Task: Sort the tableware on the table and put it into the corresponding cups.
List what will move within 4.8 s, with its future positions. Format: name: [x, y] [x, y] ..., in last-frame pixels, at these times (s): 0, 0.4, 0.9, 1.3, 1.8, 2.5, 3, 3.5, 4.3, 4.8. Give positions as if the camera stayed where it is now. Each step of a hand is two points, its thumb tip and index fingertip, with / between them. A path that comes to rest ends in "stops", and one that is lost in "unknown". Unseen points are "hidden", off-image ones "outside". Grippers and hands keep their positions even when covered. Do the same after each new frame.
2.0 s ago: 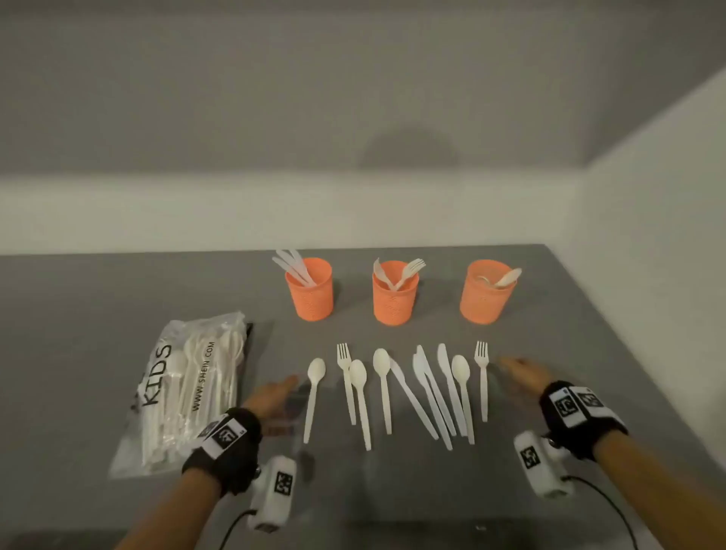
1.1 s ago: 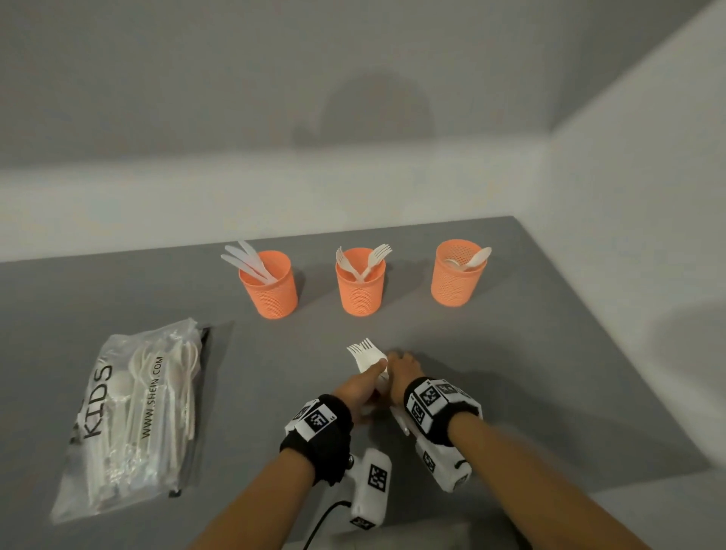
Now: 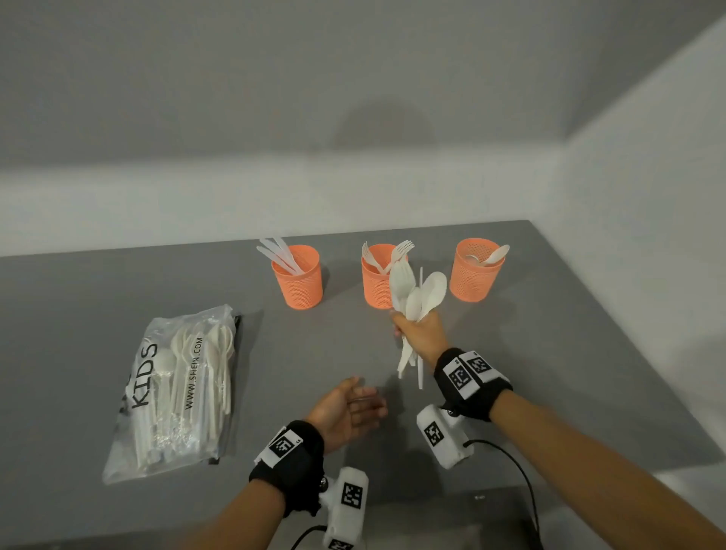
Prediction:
bunch of white plastic spoons: [415, 311] [393, 320] [393, 306] [387, 312] [375, 313] [375, 322] [382, 283] [374, 285] stops
bunch of white plastic knives: hidden hidden hidden hidden hidden hidden hidden [354, 264] [331, 296] [327, 307]
white plastic forks: [402, 286] [390, 297] [382, 279] [372, 280] [372, 288] hidden hidden hidden [367, 287] [381, 277]
left hand: [361, 378]/[380, 393] [358, 350]/[393, 371] [369, 348]/[393, 361] [375, 360]/[389, 368] [354, 329]/[386, 350] [392, 313]/[400, 321] [402, 281]/[394, 274] [351, 251]/[350, 261] [315, 264]/[321, 265] [344, 269]/[352, 281]
right hand: [395, 317]/[396, 319] [362, 317]/[364, 323] [363, 304]/[372, 300] [354, 308]/[368, 308] [345, 329]/[350, 313] [350, 357]/[357, 352] [380, 323]/[375, 317] [352, 303]/[360, 300] [362, 302]/[355, 307] [355, 301]/[368, 314]

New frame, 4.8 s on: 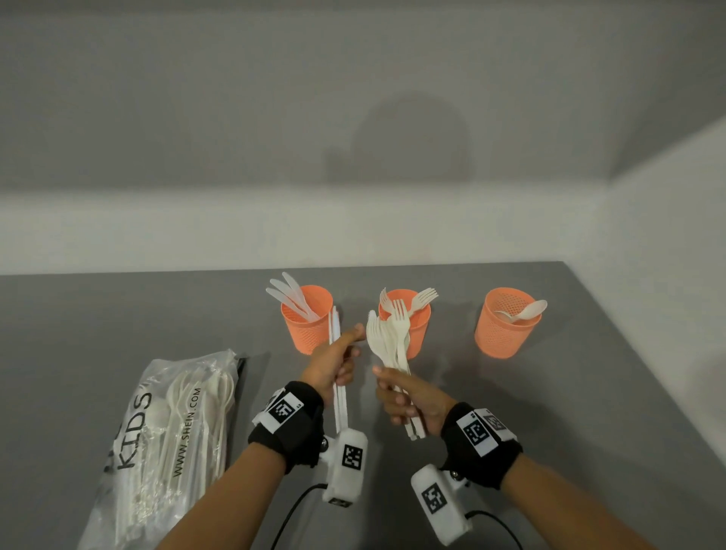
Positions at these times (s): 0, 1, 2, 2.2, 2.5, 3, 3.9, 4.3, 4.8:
bunch of white plastic spoons: [394, 354] [389, 347] [389, 338] [391, 343] [410, 354] [436, 366] [476, 352] [488, 340] [486, 335]
bunch of white plastic knives: [338, 369] [322, 347] [288, 301] stops
white plastic forks: [400, 340] [403, 335] [405, 329] [403, 333] [374, 339] [409, 320] [364, 271] [393, 275] [388, 304]
left hand: [359, 325]/[367, 337] [305, 296]/[321, 314] [324, 261]/[324, 263] [371, 316]/[371, 334] [364, 316]/[380, 337] [435, 322]/[422, 324] [367, 252]/[375, 253] [400, 261]/[402, 267] [462, 305]/[456, 304]
right hand: [370, 367]/[384, 384] [367, 357]/[364, 359] [376, 341]/[369, 346] [376, 341]/[366, 349] [394, 352]/[385, 363] [412, 362]/[415, 377] [462, 345]/[446, 359] [477, 334]/[454, 351] [479, 328]/[449, 341]

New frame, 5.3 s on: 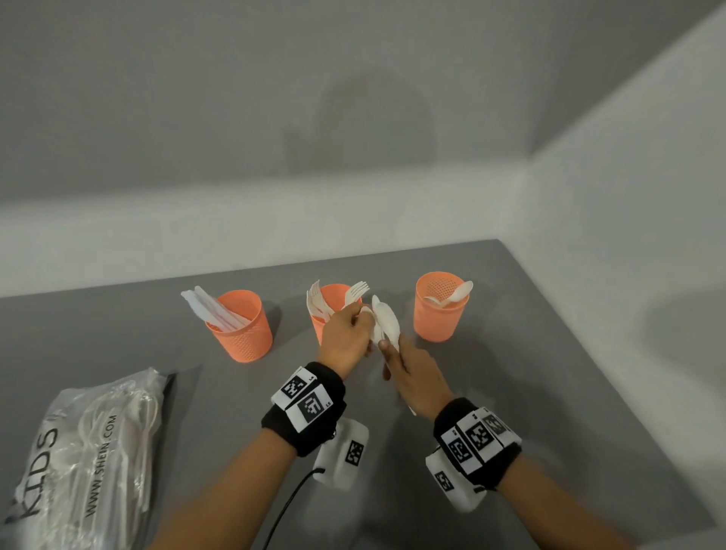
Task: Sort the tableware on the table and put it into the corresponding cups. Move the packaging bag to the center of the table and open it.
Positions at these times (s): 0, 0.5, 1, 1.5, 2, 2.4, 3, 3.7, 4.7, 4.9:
bunch of white plastic spoons: [389, 335] [407, 338] [482, 239] [453, 253] [433, 278] [444, 290] stops
translucent SHEIN KIDS zip bag: [91, 462] [91, 462] [91, 462] [91, 462] [91, 462] [102, 472] hidden hidden hidden hidden
left hand: [366, 308]/[376, 317] [421, 308]/[394, 313] [358, 303]/[361, 303] [117, 423]/[126, 428] [43, 433]/[54, 429] [55, 462]/[1, 480] unknown
right hand: [380, 339]/[371, 340] [386, 350]/[384, 321] [454, 225]/[457, 230] [428, 238]/[433, 255] [433, 273]/[434, 269] [441, 281]/[441, 267] unknown

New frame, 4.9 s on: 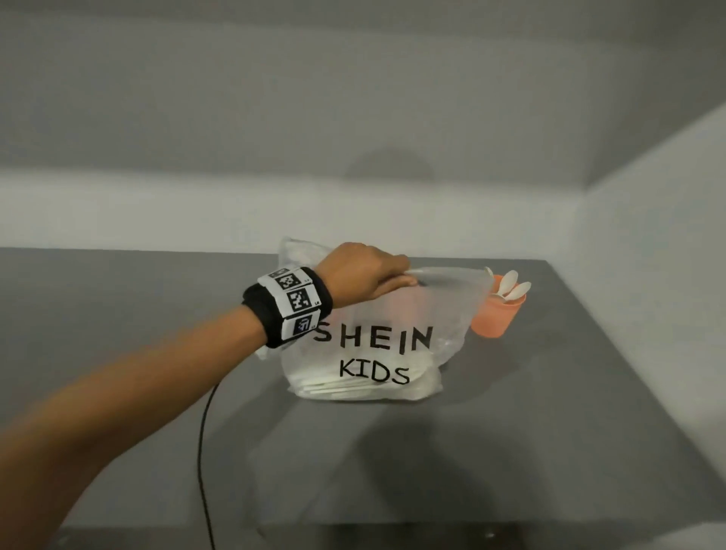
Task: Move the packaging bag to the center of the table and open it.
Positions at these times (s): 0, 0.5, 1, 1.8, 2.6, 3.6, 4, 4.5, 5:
translucent SHEIN KIDS zip bag: hidden hidden hidden [395, 371] [390, 372] [392, 368] [389, 373] [388, 392] [393, 400]

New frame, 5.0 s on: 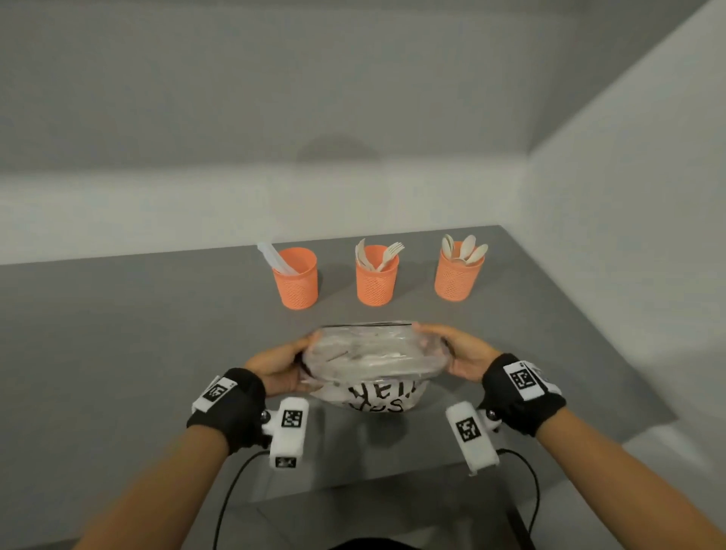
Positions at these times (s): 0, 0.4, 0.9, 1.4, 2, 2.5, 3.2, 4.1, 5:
translucent SHEIN KIDS zip bag: [373, 365] [372, 378] [372, 385] [376, 387] [376, 390] [348, 378] [351, 363] [366, 363] [365, 352]
left hand: [318, 334]/[330, 346] [324, 336]/[341, 350] [318, 346]/[332, 365] [339, 364]/[324, 379] [373, 360]/[355, 355] [338, 367]/[340, 421] [333, 299]/[321, 316] [336, 339]/[296, 342] [305, 333]/[315, 342]
right hand: [407, 331]/[400, 333] [413, 347]/[409, 360] [407, 357]/[396, 362] [411, 350]/[435, 373] [398, 384]/[410, 454] [350, 335]/[367, 321] [402, 340]/[397, 348] [389, 340]/[414, 357] [402, 319]/[396, 342]

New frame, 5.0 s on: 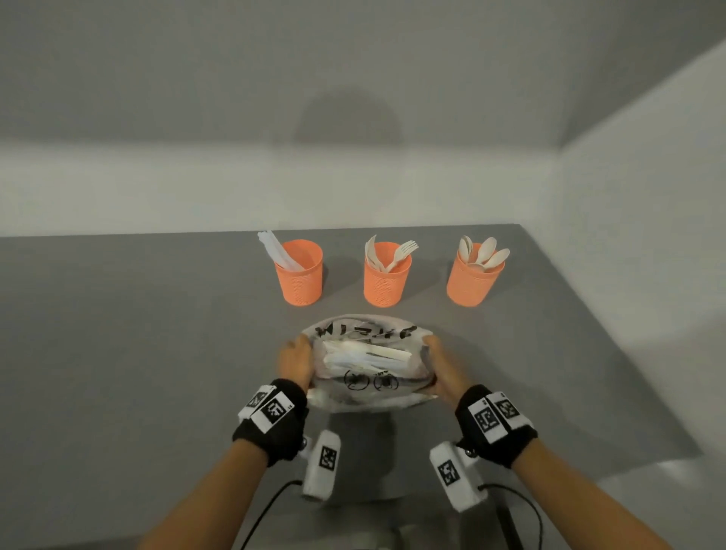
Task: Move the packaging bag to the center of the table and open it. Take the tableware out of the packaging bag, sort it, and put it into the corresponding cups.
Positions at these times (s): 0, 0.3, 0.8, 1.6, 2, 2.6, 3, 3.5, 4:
translucent SHEIN KIDS zip bag: [369, 363] [375, 363] [396, 344] [393, 360] [393, 359] [401, 359] [402, 365] [409, 362] [417, 363]
handful of mixed white cutlery: hidden hidden [399, 332] [389, 345] [388, 345] [387, 347] [390, 353] [397, 352] [410, 342]
left hand: [305, 338]/[315, 346] [332, 319]/[326, 333] [364, 306]/[352, 308] [335, 357]/[367, 321] [339, 353]/[362, 316] [344, 357]/[359, 324] [350, 352]/[357, 323] [360, 344]/[363, 315] [372, 350]/[373, 329]
right hand: [412, 331]/[403, 353] [410, 324]/[405, 341] [449, 316]/[454, 325] [401, 364]/[391, 338] [394, 365]/[388, 342] [397, 368]/[386, 340] [394, 380]/[389, 342] [414, 375]/[402, 349] [413, 362]/[409, 348]

